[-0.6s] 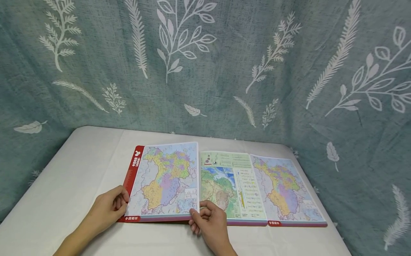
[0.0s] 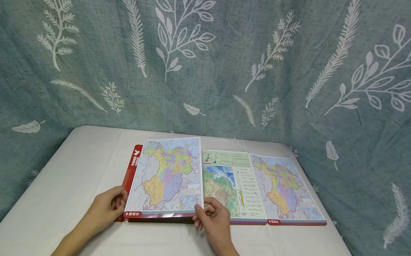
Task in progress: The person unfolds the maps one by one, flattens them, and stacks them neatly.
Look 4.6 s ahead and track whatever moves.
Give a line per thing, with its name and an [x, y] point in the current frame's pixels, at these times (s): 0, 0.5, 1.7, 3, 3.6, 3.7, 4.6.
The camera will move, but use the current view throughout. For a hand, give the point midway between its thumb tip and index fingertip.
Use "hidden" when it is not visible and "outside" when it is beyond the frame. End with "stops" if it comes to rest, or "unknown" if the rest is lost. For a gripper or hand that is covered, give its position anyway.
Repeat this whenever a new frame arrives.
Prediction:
folding laminated map with red border: [164, 180] [168, 179] [182, 178] [194, 176] [204, 176] [206, 176] [214, 177]
right hand: [201, 201] [211, 197] [231, 196] [249, 194] [265, 194] [269, 195] [292, 198]

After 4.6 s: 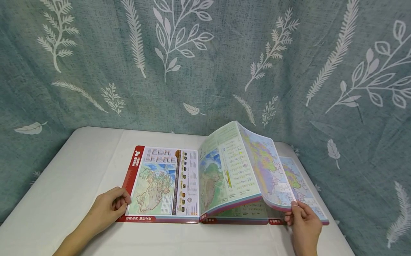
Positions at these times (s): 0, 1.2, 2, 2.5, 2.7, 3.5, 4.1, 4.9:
folding laminated map with red border: [215, 178] [223, 180] [225, 181] [226, 184] stops
right hand: [294, 198] [310, 202] [319, 203] [323, 203] [324, 203] [323, 206] [325, 208] [328, 209]

